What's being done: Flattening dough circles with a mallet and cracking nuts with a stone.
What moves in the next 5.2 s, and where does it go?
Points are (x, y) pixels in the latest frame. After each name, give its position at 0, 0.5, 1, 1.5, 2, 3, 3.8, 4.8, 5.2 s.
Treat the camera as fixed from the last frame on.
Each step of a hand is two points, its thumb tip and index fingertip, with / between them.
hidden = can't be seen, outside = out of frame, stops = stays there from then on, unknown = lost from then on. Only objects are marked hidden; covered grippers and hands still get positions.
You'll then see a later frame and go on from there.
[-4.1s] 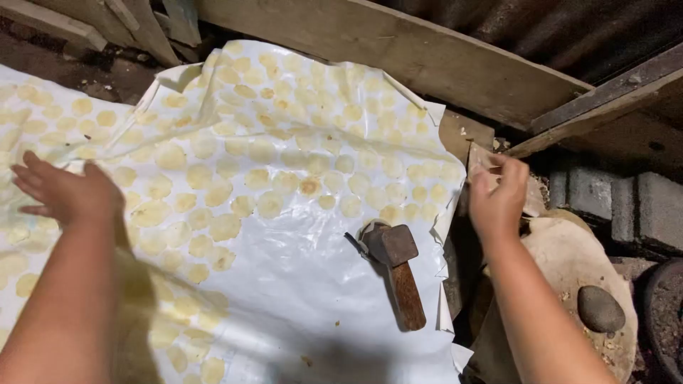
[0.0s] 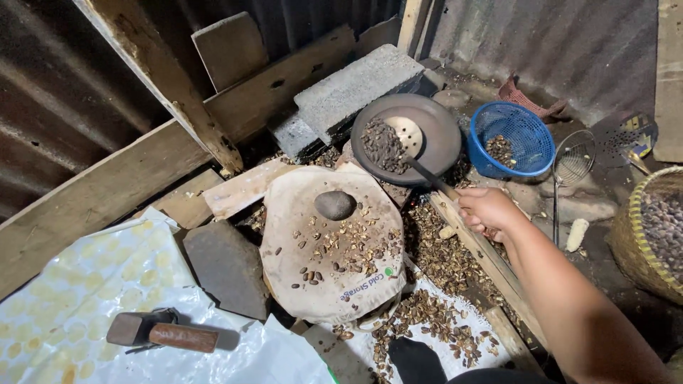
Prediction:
round grey stone: (335, 205) (335, 205) (335, 205) (328, 208) (336, 239) (338, 259) (325, 265) (316, 260) (324, 255)
perforated metal skimmer with wooden handle: (401, 143) (399, 129) (408, 132) stops
right hand: (463, 201)/(460, 191) (465, 224)/(458, 196) (396, 222)/(388, 217) (346, 225)/(333, 208) (350, 253)/(340, 230) (341, 268)/(337, 249) (331, 276)/(327, 256) (323, 274)/(314, 253) (321, 266)/(320, 244)

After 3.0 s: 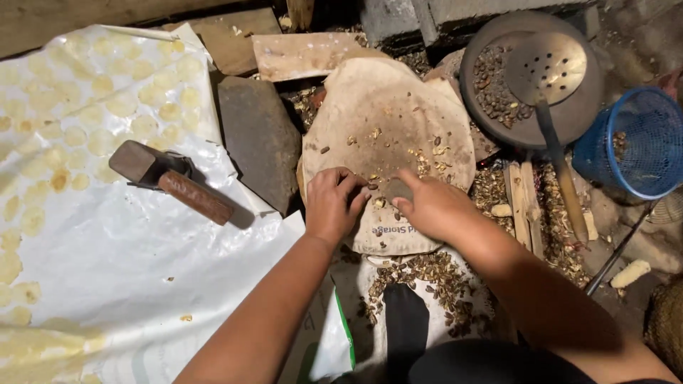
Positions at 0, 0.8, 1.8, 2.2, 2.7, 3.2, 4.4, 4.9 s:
round grey stone: (399, 193) (378, 193) (370, 182) (377, 179) (372, 176) (359, 178) (329, 188) (341, 193)
left hand: (366, 199)/(362, 185) (362, 197)/(353, 190) (353, 194)/(349, 185) (347, 192)/(346, 186) (341, 197)/(335, 192) (344, 194)/(337, 189) (359, 230)/(313, 180) (358, 229)/(323, 182)
right hand: (395, 203)/(395, 178) (379, 207)/(381, 181) (372, 201)/(369, 173) (372, 190)/(377, 165) (367, 194)/(367, 163) (361, 192)/(363, 166) (338, 202)/(338, 173) (347, 206)/(345, 176)

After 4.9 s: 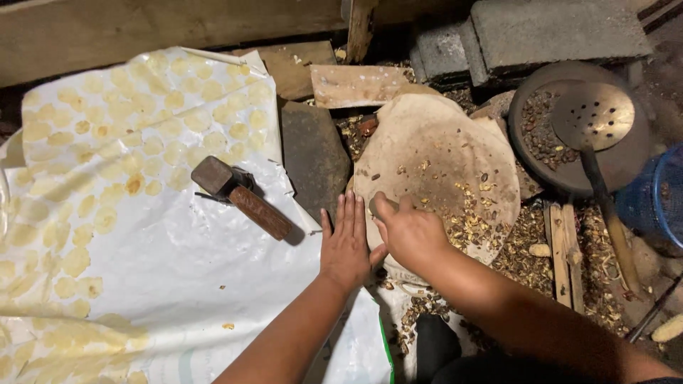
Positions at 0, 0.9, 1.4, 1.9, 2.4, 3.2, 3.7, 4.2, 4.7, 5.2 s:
round grey stone: (383, 208) (465, 172) (465, 172) (465, 172) (465, 172) (465, 172) (465, 172) (465, 172) (444, 179) (369, 238)
handful of pale yellow nut kernels: hidden hidden hidden (435, 256) hidden hidden hidden hidden hidden (308, 259)
left hand: (390, 244)/(359, 196) (360, 216)/(362, 214) (365, 242)/(369, 258) (454, 262)/(444, 247) (373, 218)/(382, 236) (404, 244)/(403, 242) (373, 259)/(375, 262) (362, 266)/(362, 267) (366, 263)/(377, 262) (303, 234)/(316, 236)
right hand: (382, 221)/(382, 192) (420, 227)/(420, 222) (429, 233)/(421, 227) (453, 256)/(451, 260) (438, 301)/(437, 288) (438, 310)/(434, 304) (392, 224)/(388, 225) (403, 229)/(406, 228) (426, 197)/(424, 165) (351, 244)/(358, 220)

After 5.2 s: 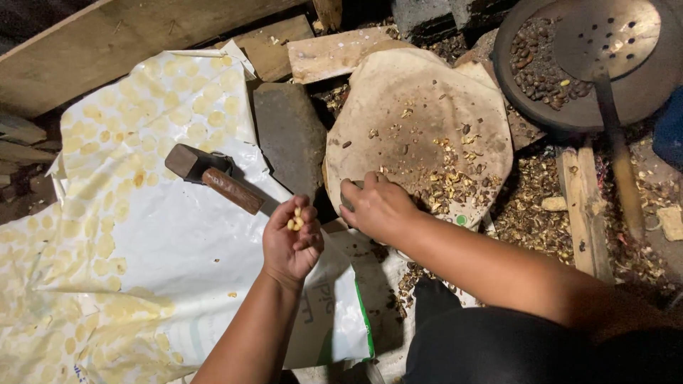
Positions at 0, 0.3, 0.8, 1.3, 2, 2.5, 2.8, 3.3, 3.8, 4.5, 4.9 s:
round grey stone: (354, 195) (370, 181) (422, 122) stops
handful of pale yellow nut kernels: (296, 220) (281, 224) (332, 228) (356, 239) (367, 222) (368, 210) (364, 213) (374, 207) (375, 208) (372, 208) (249, 215)
left hand: (290, 198)/(299, 198) (276, 210)/(284, 183) (324, 216)/(336, 208) (355, 222)/(366, 216) (387, 216)/(384, 212) (386, 212)/(380, 202) (383, 211)/(378, 205) (356, 189)/(378, 186) (356, 190)/(378, 186) (364, 197)/(372, 189) (338, 176)/(348, 164)
right hand: (343, 204)/(350, 180) (364, 186)/(367, 167) (378, 185)/(382, 180) (413, 178)/(412, 179) (389, 204)/(382, 193) (388, 206)/(386, 202) (403, 200)/(398, 200) (413, 188)/(408, 183) (403, 202)/(405, 199) (408, 186)/(408, 178) (431, 157)/(421, 143)

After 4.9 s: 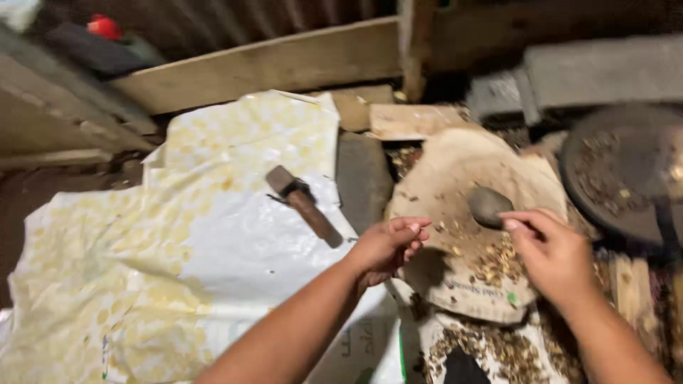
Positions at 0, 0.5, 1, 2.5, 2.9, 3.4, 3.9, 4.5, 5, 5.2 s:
mallet with square metal head and wooden handle: (300, 201) (283, 190) (307, 191) (299, 179) (291, 176) (293, 189) (254, 160) (283, 184) (265, 178) (281, 205)
handful of pale yellow nut kernels: (318, 244) (170, 213) hidden hidden hidden hidden hidden hidden hidden hidden
white plastic sheet with flat yellow circles: (235, 240) (235, 240) (220, 242) (202, 236) stops
left hand: (411, 229)/(420, 220) (160, 194)/(181, 184) (295, 197)/(297, 197) (279, 208)/(277, 202) (269, 204)/(276, 195) (267, 205)/(268, 199) (280, 197)/(277, 187) (253, 214)/(255, 207) (262, 204)/(263, 199) (254, 217)/(252, 209)
right hand: (507, 231)/(499, 217) (293, 208)/(311, 187) (304, 212)/(329, 202) (299, 187)/(328, 176) (291, 187)/(317, 181) (295, 202)/(321, 190) (256, 182)/(270, 179) (286, 197)/(311, 183) (264, 199)/(280, 210) (286, 218)/(307, 203)

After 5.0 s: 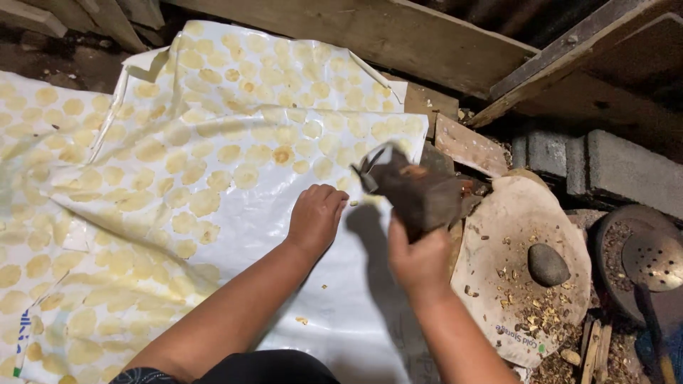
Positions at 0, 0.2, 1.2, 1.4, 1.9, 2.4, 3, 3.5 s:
mallet with square metal head and wooden handle: (418, 199) (370, 217) (368, 214) (378, 205) (371, 201) (373, 188) (349, 188) (350, 167)
left hand: (341, 203)/(342, 197) (327, 215)/(328, 204) (321, 201)/(326, 191) (314, 221)/(313, 207) (297, 208)/(299, 180) (312, 209)/(322, 190) (291, 190)/(278, 163) (293, 190)/(280, 158)
right hand: (388, 215)/(397, 235) (367, 233)/(388, 223) (365, 234)/(387, 223) (368, 216)/(389, 209) (364, 213)/(382, 212) (365, 209)/(384, 208) (345, 206)/(365, 202) (345, 189)/(363, 191)

